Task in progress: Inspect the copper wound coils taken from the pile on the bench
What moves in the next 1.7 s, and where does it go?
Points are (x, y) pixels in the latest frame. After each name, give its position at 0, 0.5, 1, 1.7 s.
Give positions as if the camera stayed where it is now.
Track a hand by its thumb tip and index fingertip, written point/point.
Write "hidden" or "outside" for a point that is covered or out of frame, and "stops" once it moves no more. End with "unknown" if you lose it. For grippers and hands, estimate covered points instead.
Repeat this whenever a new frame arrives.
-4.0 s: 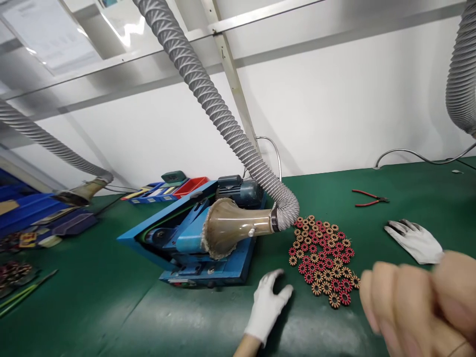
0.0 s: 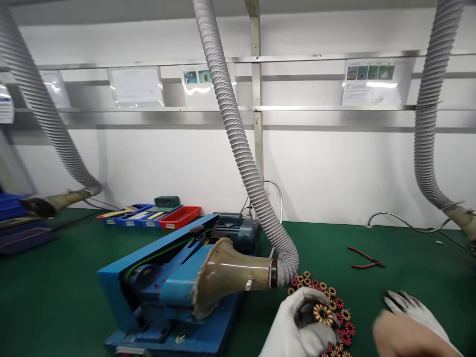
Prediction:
copper wound stator coil: (323, 315) hidden hidden outside
loose white work glove: (418, 315) (418, 315) (416, 326) outside

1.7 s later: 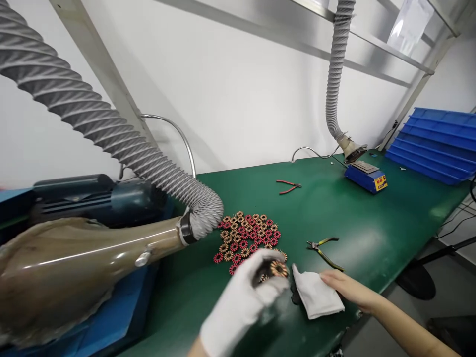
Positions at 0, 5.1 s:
copper wound stator coil: (278, 270) (227, 235)
left hand: (283, 283)/(283, 268) (219, 236)/(234, 230)
right hand: (314, 279)/(314, 287) (227, 222)/(233, 244)

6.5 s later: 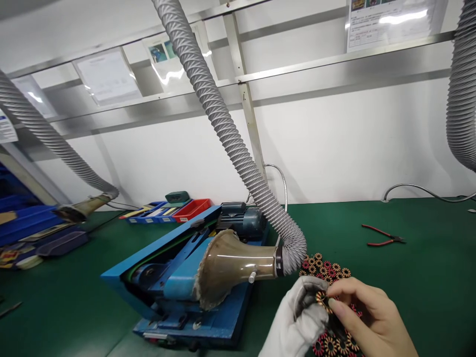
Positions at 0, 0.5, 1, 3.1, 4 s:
copper wound stator coil: (324, 300) (310, 300) (324, 302) (330, 312) (330, 311)
left hand: (326, 304)/(325, 290) (313, 318)/(321, 291) (324, 293)/(330, 276) (339, 316)/(330, 299) (322, 294)/(332, 311)

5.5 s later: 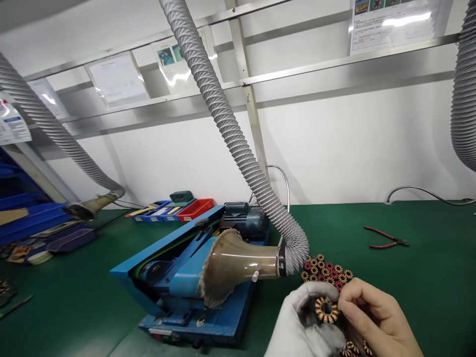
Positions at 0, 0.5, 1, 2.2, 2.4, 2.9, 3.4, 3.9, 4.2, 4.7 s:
copper wound stator coil: hidden hidden (331, 313) (333, 307) (333, 306) (332, 306) (332, 308) (329, 302) (340, 311) (341, 313)

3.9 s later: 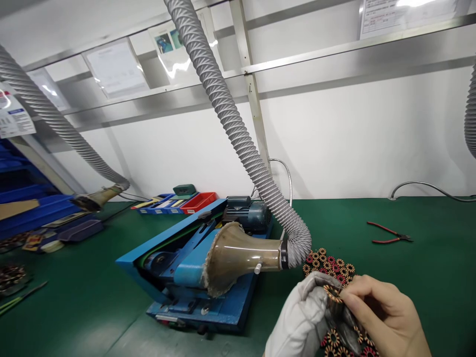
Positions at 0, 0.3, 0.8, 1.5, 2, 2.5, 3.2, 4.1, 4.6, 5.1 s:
copper wound stator coil: (334, 297) (346, 306) (346, 308) (346, 307) (336, 302) (345, 314) (340, 308) (326, 306) (319, 305) (311, 305)
left hand: (328, 290)/(338, 289) (338, 302)/(350, 299) (338, 301)/(348, 298) (337, 301)/(345, 297) (351, 322)/(344, 288) (339, 287)/(337, 289) (352, 303)/(349, 310) unknown
right hand: (340, 290)/(343, 317) (348, 288)/(344, 294) (345, 300)/(348, 318) (347, 287)/(348, 315) (349, 295)/(353, 317) (342, 309)/(333, 317) (343, 299)/(333, 321) (364, 279)/(364, 313) (340, 298)/(332, 301) (347, 277)/(349, 299)

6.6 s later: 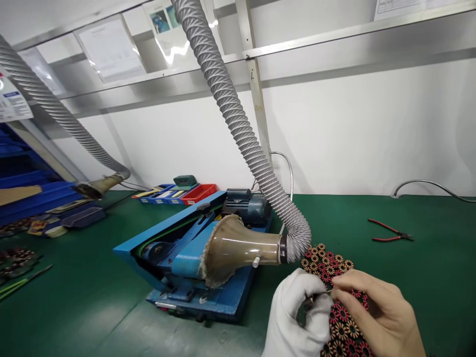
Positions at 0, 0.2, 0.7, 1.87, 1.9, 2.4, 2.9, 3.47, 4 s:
copper wound stator coil: (310, 301) (308, 299) (309, 301) (306, 303) (306, 303) (308, 304) (310, 304) (317, 312) (315, 307)
left hand: (314, 297)/(321, 307) (314, 297)/(320, 306) (324, 308)/(323, 309) (322, 308)/(321, 313) (322, 308)/(322, 312) (320, 304)/(331, 310) (316, 307)/(322, 314) (320, 303)/(330, 312) (333, 318)/(329, 316)
right hand: (337, 288)/(334, 297) (335, 292)/(328, 299) (336, 295)/(328, 300) (331, 298)/(323, 298) (331, 299)/(323, 299) (336, 287)/(342, 317) (334, 294)/(328, 299) (343, 285)/(347, 319) (332, 301)/(334, 317)

